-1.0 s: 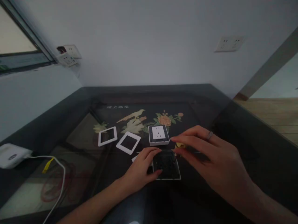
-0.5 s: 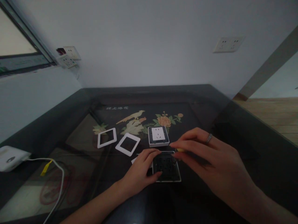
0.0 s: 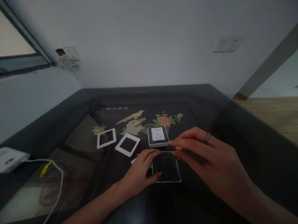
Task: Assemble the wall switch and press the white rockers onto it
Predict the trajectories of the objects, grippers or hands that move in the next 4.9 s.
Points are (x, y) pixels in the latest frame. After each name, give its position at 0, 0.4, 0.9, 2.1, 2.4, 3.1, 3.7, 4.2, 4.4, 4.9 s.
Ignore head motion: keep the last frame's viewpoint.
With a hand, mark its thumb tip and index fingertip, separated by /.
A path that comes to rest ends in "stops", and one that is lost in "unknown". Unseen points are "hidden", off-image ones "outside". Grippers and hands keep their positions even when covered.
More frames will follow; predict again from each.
yellow and black screwdriver: (178, 149) (179, 151) (178, 150) (175, 165) (156, 143) (153, 137) (156, 137) (157, 143) (156, 146) (158, 146)
black switch module: (166, 167) (166, 167) (166, 167) (165, 173) (165, 173) (165, 167) stops
left hand: (158, 172)/(162, 153) (157, 173)/(161, 154) (158, 173)/(161, 154) (179, 171)/(195, 144) (160, 148)/(171, 125) (156, 136)/(159, 133) (158, 137)/(162, 134) (157, 142)/(167, 143) (154, 147)/(170, 141) (160, 149)/(168, 145)
right hand: (180, 145)/(169, 145) (177, 147)/(171, 147) (178, 145)/(170, 145) (183, 171)/(172, 162) (172, 164)/(178, 135) (171, 185)/(164, 152) (171, 183)/(164, 151) stops

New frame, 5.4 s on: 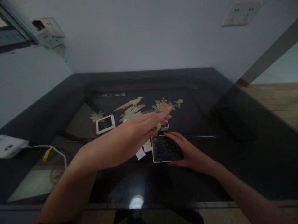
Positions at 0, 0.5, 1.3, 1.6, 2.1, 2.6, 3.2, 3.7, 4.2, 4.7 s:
left hand: (156, 130)/(174, 114) (167, 136)/(175, 128) (159, 133)/(172, 119) (165, 133)/(167, 130) (160, 129)/(171, 120) (157, 127)/(171, 118) (158, 132)/(169, 117) (155, 136)/(169, 121) (166, 128)/(169, 117) (165, 129)/(163, 123)

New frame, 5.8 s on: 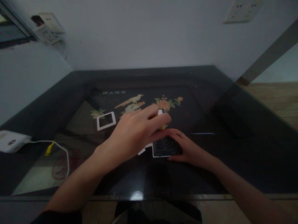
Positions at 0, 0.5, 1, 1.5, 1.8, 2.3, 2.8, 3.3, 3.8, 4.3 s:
yellow and black screwdriver: (163, 128) (160, 124) (158, 122) (154, 124) (155, 125) (156, 124) (157, 124) (155, 127) (159, 127) (160, 128)
left hand: (168, 127)/(162, 124) (161, 128)/(170, 118) (159, 125)/(170, 114) (155, 125)/(167, 114) (162, 128)/(166, 121) (160, 127)/(165, 116) (160, 126)/(164, 119) (160, 129)/(163, 121) (162, 134)/(160, 125) (162, 129)/(166, 126)

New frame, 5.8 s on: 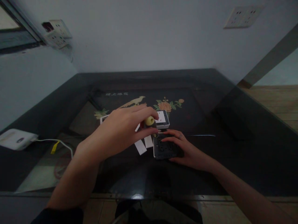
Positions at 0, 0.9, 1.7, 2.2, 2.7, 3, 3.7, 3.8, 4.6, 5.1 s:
yellow and black screwdriver: (151, 124) (128, 106) (133, 108) stops
black switch module: (168, 146) (167, 146) (169, 143) (172, 132) (173, 131) (174, 131) (175, 130) (175, 130) (173, 134) (173, 137)
left hand: (155, 128)/(155, 121) (126, 109)/(127, 105) (138, 106)/(138, 103) (163, 136)/(170, 127) (167, 135)/(170, 127) (168, 131)/(171, 126) (168, 127)/(174, 126) (168, 128)/(174, 125) (169, 125)/(169, 125) (165, 129)/(168, 131)
right hand: (171, 158)/(162, 143) (172, 159)/(162, 144) (170, 156)/(168, 139) (184, 138)/(175, 127) (191, 132)/(178, 126) (191, 130)/(177, 127) (190, 133)/(178, 125) (189, 134)/(179, 126) (185, 137)/(174, 127) (188, 127)/(172, 130)

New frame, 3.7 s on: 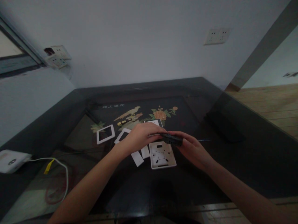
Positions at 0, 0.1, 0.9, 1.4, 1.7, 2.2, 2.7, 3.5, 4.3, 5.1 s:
black switch module: (168, 138) (168, 138) (167, 142) (168, 145) (167, 146) (165, 139) (165, 140) (166, 144) (166, 145) (164, 148)
left hand: (162, 136)/(167, 134) (162, 136)/(167, 133) (163, 134)/(162, 134) (159, 138)/(162, 139) (168, 143)/(164, 146) (164, 136)/(161, 140) (164, 138)/(163, 140) (164, 142)/(160, 144) (166, 143)/(161, 144) (157, 153)/(157, 144)
right hand: (181, 140)/(171, 133) (180, 141)/(171, 133) (177, 144)/(168, 135) (180, 134)/(166, 138) (177, 134)/(167, 145) (173, 145)/(166, 138) (172, 149)/(167, 141) (171, 157)/(168, 149) (178, 138)/(176, 145) (171, 145)/(167, 137)

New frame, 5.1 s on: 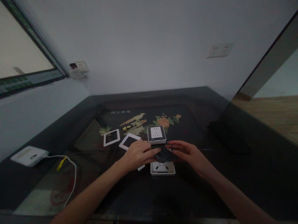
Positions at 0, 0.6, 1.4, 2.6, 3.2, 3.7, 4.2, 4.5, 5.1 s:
black switch module: (165, 154) (163, 161) (165, 166) (165, 166) (165, 166) (165, 166) (165, 166) (164, 164) (161, 165)
white rocker: (146, 157) (146, 157) (146, 157) hidden hidden (141, 148) (163, 141) (170, 152) (165, 159)
white rocker: (141, 167) (141, 167) (141, 167) (137, 162) (139, 162) (134, 161) stops
left hand: (158, 158)/(158, 150) (154, 168)/(157, 159) (120, 148)/(122, 148) (119, 143)/(121, 144) (125, 146)/(129, 145) (119, 138)/(122, 136) (154, 148)/(158, 147) (162, 179)/(162, 151) (160, 175)/(160, 148)
right hand: (171, 151)/(168, 143) (172, 158)/(168, 143) (174, 144)/(174, 142) (139, 166)/(132, 156) (145, 157)/(140, 152) (141, 153)/(139, 146) (163, 149)/(159, 139) (173, 164)/(166, 149) (169, 170)/(159, 156)

